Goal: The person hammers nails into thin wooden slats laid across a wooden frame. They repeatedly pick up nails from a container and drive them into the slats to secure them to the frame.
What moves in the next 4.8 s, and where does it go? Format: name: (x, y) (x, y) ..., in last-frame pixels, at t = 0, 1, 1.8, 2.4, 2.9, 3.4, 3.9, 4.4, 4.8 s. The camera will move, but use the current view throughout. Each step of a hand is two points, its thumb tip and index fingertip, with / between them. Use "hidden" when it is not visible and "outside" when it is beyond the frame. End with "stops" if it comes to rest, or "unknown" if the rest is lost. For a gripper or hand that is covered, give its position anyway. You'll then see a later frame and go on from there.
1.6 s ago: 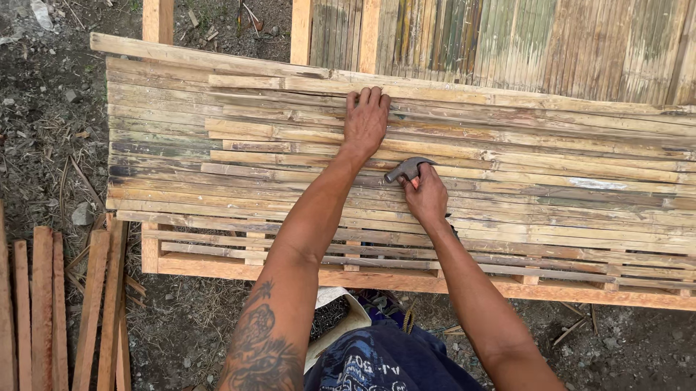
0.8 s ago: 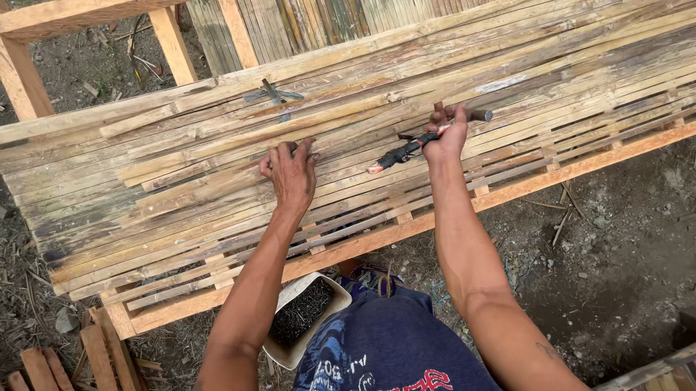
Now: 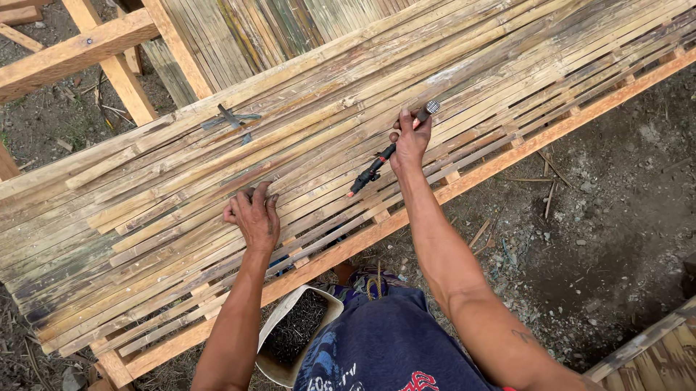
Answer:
claw hammer with black-wrapped handle: (391, 148) (387, 171) (359, 174) (357, 174) (373, 170) (386, 162) (390, 166) (385, 169) (378, 172)
gray-brown bamboo slat: (381, 128) (365, 131) (355, 138) (371, 123) stops
yellow bamboo slat: (348, 103) (348, 103) (348, 103) (354, 106) (367, 105) (380, 135) (385, 136) (380, 137) (394, 128)
left hand: (273, 195)/(269, 181) (271, 202)/(270, 191) (261, 181)/(260, 170) (251, 179)/(247, 170) (263, 156)/(260, 143) (289, 195)/(282, 181) (285, 195)/(280, 181) (288, 195)/(283, 182) (283, 198)/(281, 177)
right hand: (406, 109)/(413, 113) (369, 141)/(380, 138) (332, 161)/(343, 150) (331, 162)/(343, 152) (348, 148)/(358, 143) (383, 130)/(395, 129) (391, 128)/(402, 128) (384, 137)/(396, 135) (360, 146)/(375, 141)

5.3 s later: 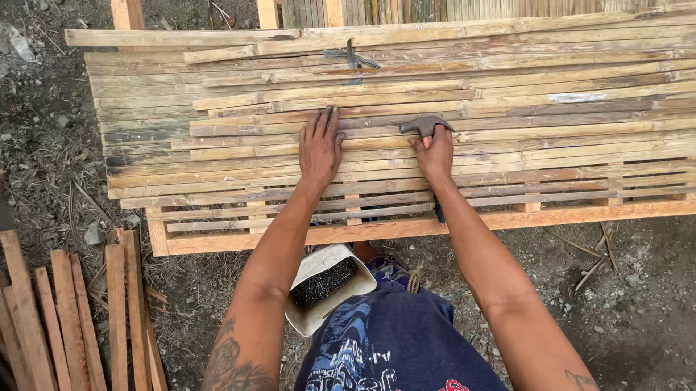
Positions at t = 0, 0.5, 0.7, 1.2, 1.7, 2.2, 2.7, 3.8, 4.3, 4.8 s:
claw hammer with black-wrapped handle: (432, 163) (436, 160) (464, 162) (481, 155) (457, 160) (467, 159) (470, 161) (420, 125) (439, 125) (490, 135)
pale bamboo slat: (468, 96) (457, 88) (460, 101) (481, 129) (461, 131) (464, 121) (463, 127) hidden hidden hidden
pale bamboo slat: hidden hidden hidden hidden hidden hidden hidden (437, 72) (439, 66) (483, 110)
left hand: (340, 134)/(336, 107) (341, 103)/(336, 87) (355, 120)/(353, 105) (364, 146)/(364, 131) (344, 152)/(347, 138) (349, 154)/(354, 134) (343, 150)/(338, 121) (341, 99)/(334, 76) (358, 77)/(351, 57) (385, 119)/(380, 103)
right hand: (409, 137)/(428, 126) (418, 132)/(430, 130) (487, 117)/(484, 119) (509, 128)/(519, 133) (473, 127)/(482, 131) (476, 131)/(500, 135) (483, 135)/(507, 135) (392, 110)/(407, 96) (420, 100)/(430, 105) (524, 102)/(528, 115)

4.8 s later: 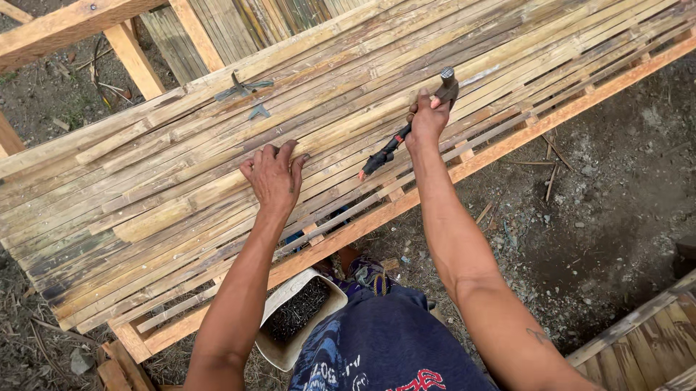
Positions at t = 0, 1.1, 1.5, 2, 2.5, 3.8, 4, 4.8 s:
claw hammer with black-wrapped handle: (409, 128) (433, 126) (436, 110) (438, 112) (362, 132) (404, 113) (411, 105) (394, 137)
pale bamboo slat: (397, 105) (413, 105) (405, 101) (405, 101) (405, 101) hidden hidden hidden
tan bamboo slat: hidden hidden hidden hidden (383, 69) (399, 99) (406, 92) (386, 111)
left hand: (303, 158)/(293, 145) (327, 120)/(302, 95) (327, 111)/(306, 88) (320, 105)/(298, 83) (308, 107)/(298, 92) (314, 142)/(298, 140) (315, 138)/(301, 130) (306, 162)/(301, 146)
right hand: (424, 89)/(433, 99) (438, 95)/(446, 93) (438, 82)/(444, 82) (438, 83)/(443, 79) (339, 106)/(346, 106) (416, 75)/(426, 76) (426, 71)/(434, 81) (402, 99)/(411, 95)

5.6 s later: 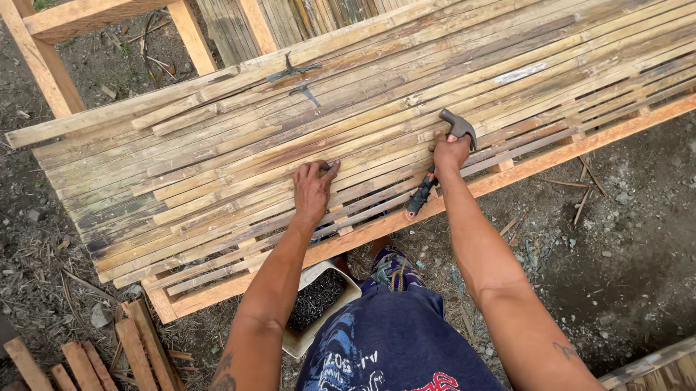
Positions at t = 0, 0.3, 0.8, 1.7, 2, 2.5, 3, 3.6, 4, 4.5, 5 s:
claw hammer with black-wrapped handle: (437, 163) (445, 154) (435, 151) (427, 147) (426, 148) (428, 150) (446, 127) (452, 142) (441, 167) (473, 147) (483, 137)
gray-blue rubber tie strip: (291, 72) (291, 72) (288, 73) hidden hidden hidden (275, 90) (275, 90) (275, 90) (275, 90) (293, 102)
tan bamboo slat: (426, 137) (413, 128) (413, 128) (413, 128) (413, 128) hidden hidden hidden hidden hidden hidden
wide pale bamboo slat: (375, 49) (375, 49) (375, 49) (386, 52) (392, 62) (399, 42) (438, 100) (444, 117) (432, 136) (451, 123) (451, 123)
left hand: (328, 175)/(340, 161) (330, 163)/(335, 155) (293, 87)/(290, 69) (306, 87)/(305, 75) (309, 82)/(306, 74) (309, 57)/(302, 46) (356, 150)/(331, 144) (348, 171)/(329, 165) (347, 178)/(331, 169) (351, 135)/(330, 104) (336, 120)/(316, 98)
right hand: (437, 130)/(453, 130) (445, 125)/(463, 122) (439, 112)/(447, 118) (423, 114)/(430, 117) (424, 115)/(431, 117) (425, 115)/(432, 118) (487, 95)/(479, 94) (473, 108)/(483, 106) (450, 129)/(456, 130) (484, 111)/(503, 109) (489, 100)/(499, 97)

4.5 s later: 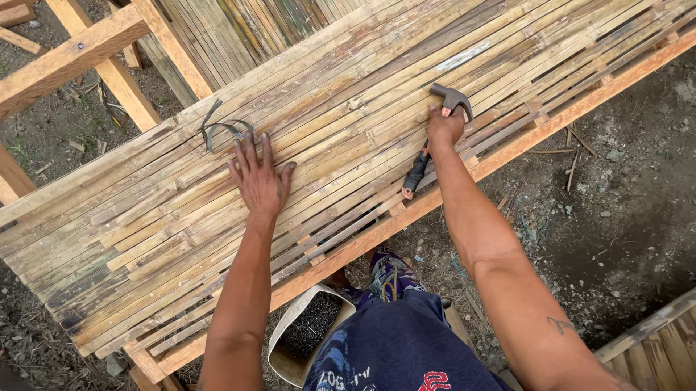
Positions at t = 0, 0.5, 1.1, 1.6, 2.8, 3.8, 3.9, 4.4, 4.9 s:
claw hammer with black-wrapped handle: (428, 143) (436, 133) (437, 125) (444, 138) (406, 163) (559, 211) (593, 213) outside outside
gray-blue rubber tie strip: (215, 126) (228, 136) (226, 124) (224, 94) (237, 95) (237, 95) (237, 95) hidden hidden
left hand: (292, 161)/(263, 134) (274, 147)/(250, 129) (316, 171)/(300, 145) (266, 122)/(255, 115) (297, 209)/(281, 200) (508, 224)/(503, 223) (534, 226)/(528, 225) (616, 176)/(610, 174) outside
right hand: (432, 106)/(451, 100) (434, 94)/(445, 89) (440, 90)/(464, 94) (450, 101)/(458, 105) (413, 131)/(430, 123) (563, 165)/(559, 165) (594, 171)/(591, 172) outside/(694, 140) outside

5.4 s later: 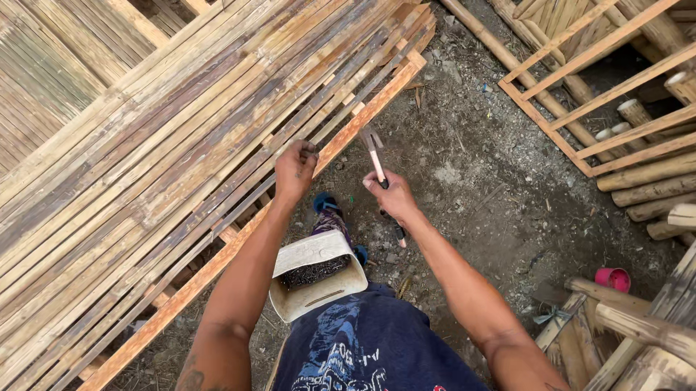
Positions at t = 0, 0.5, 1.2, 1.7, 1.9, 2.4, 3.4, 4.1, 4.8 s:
claw hammer with black-wrapped handle: (384, 185) (426, 44) outside outside outside outside (441, 35) (441, 30) (444, 38)
dark gray bamboo slat: hidden hidden (297, 132) (297, 132) (297, 132) (297, 132) (304, 147) (305, 142) (327, 125)
left hand: (313, 157)/(311, 149) (366, 67)/(362, 58) (359, 44)/(354, 42) (355, 34)/(351, 31) (357, 34)/(352, 31) (359, 44)/(356, 42) (365, 110)/(359, 105) (363, 116)/(360, 110) (418, 51)/(417, 45)
right hand: (362, 183)/(363, 180) (413, 37)/(414, 39) outside outside outside outside (436, 43)/(439, 30) (430, 40)/(437, 33) (429, 42)/(439, 35)

